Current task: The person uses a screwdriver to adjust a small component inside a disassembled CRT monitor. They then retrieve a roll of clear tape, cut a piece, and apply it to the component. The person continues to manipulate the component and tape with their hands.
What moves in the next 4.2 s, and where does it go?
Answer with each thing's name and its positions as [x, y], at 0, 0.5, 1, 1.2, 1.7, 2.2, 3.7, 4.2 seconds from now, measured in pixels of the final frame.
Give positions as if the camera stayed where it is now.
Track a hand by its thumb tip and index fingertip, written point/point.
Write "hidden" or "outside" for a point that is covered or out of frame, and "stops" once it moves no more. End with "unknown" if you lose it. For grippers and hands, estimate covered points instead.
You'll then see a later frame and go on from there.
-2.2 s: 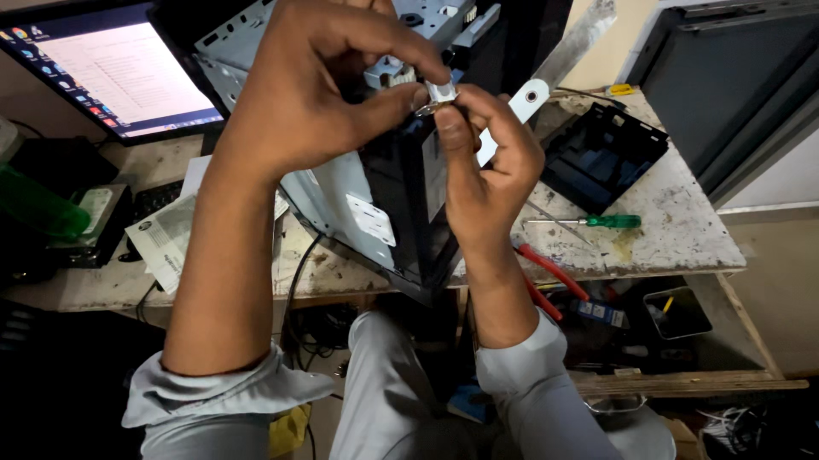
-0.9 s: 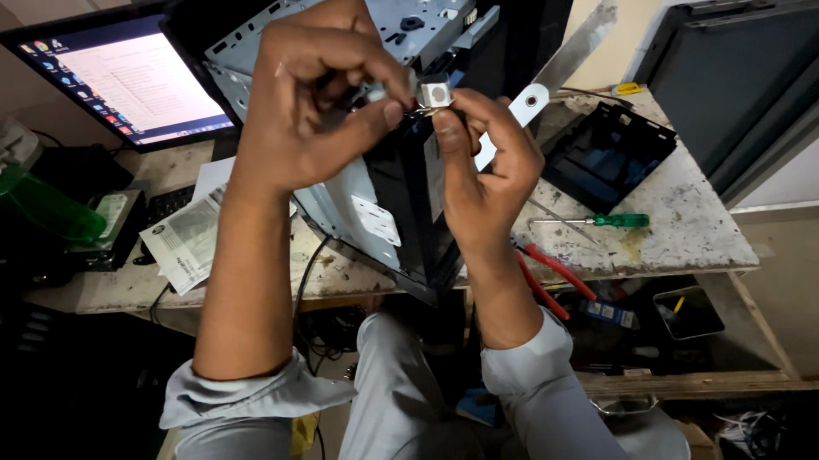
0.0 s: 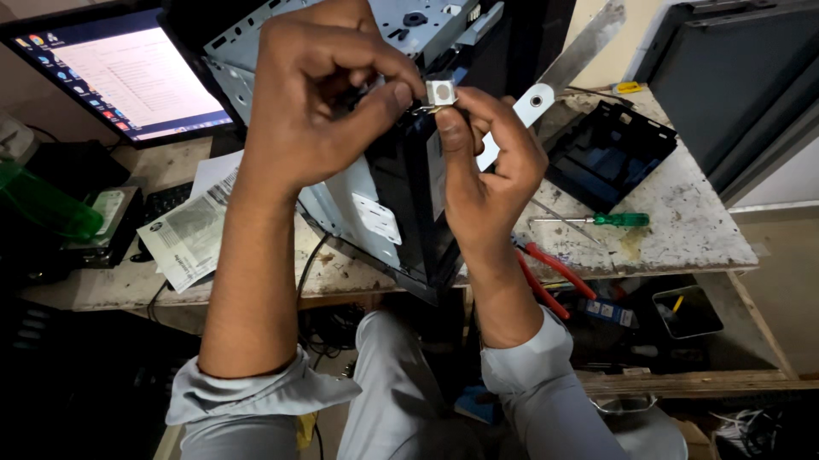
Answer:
small square metal connector: [440, 93] [434, 100] [435, 89] [436, 83] [422, 93] [415, 96] [419, 87] [407, 80]
metal blade with white handle: [546, 88] [536, 108] [515, 86] [491, 94] [534, 79] [473, 36] [477, 56] [468, 64]
left hand: [409, 89]/[413, 83] [424, 81]/[386, 96] [418, 77]/[395, 84] [424, 83]/[392, 95] [412, 81]/[381, 96] [399, 99]/[381, 96] stops
right hand: [438, 113]/[450, 91] [438, 116]/[448, 95] [454, 116]/[449, 82] [449, 114]/[444, 83] [523, 103]/[561, 46] [425, 71]/[450, 103] [582, 88]/[541, 62] [564, 91]/[534, 62]

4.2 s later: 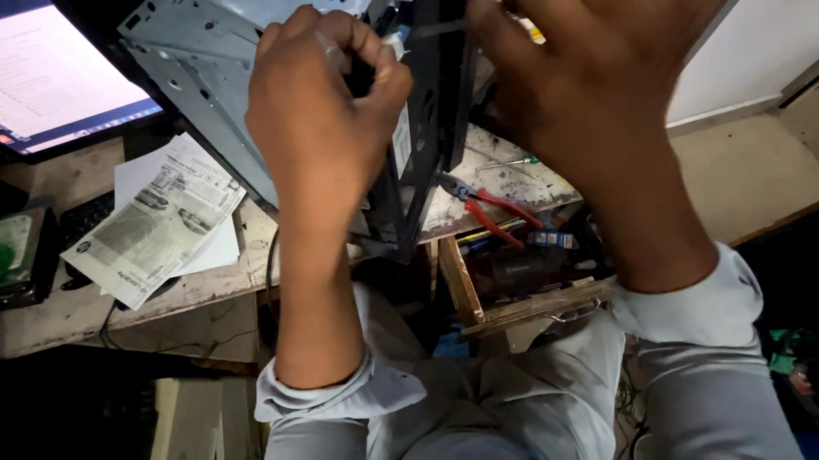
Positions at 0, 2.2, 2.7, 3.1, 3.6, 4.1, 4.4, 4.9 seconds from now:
small square metal connector: [393, 46] hidden hidden [397, 52] [396, 49] [395, 47] [392, 44] [420, 47]
left hand: [384, 68]/[369, 69] [378, 50]/[343, 89] [380, 45]/[348, 81] [380, 48]/[352, 76] [395, 51]/[370, 63] [394, 55]/[372, 68] [382, 49]/[368, 54] [427, 203]/[416, 221]
right hand: [529, 43]/[508, 19] [490, 28]/[494, 28] [510, 63]/[473, 48] unknown

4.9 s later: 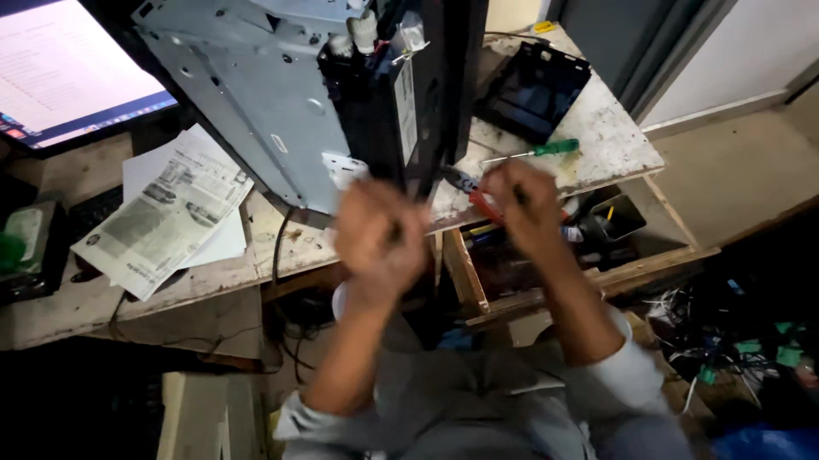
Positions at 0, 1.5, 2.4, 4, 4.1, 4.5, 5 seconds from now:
metal blade with white handle: hidden hidden hidden [602, 31] [588, 91] [583, 135] [578, 172]
red-handled pliers: [473, 193] [473, 193] [473, 193] [473, 193] [473, 193] [490, 213] [509, 271]
left hand: [418, 201]/[407, 218] [476, 405]/[473, 400] [489, 414]/[483, 409] [418, 78]/[398, 39] [418, 86]/[395, 38] [443, 100]/[422, 51] unknown
right hand: [490, 171]/[482, 180] [500, 244]/[506, 240] [501, 150]/[502, 134] [534, 50]/[560, 30] [521, 109]/[554, 82] [512, 219]/[515, 210] [516, 221]/[524, 214]

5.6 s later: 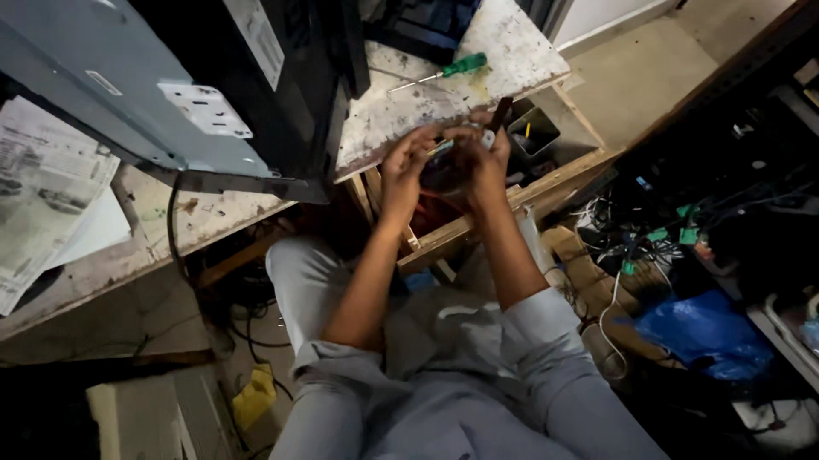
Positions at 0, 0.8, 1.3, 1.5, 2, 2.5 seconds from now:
metal blade with white handle: [493, 128] [483, 128] [563, 233] [521, 252] [511, 241] [513, 247]
left hand: [428, 149]/[428, 127] [443, 155]/[440, 136] [453, 158]/[458, 155] stops
right hand: [465, 141]/[473, 119] [459, 140]/[466, 138] [558, 221]/[541, 229] [527, 246]/[503, 247] [507, 242]/[495, 254] [515, 241]/[498, 248]

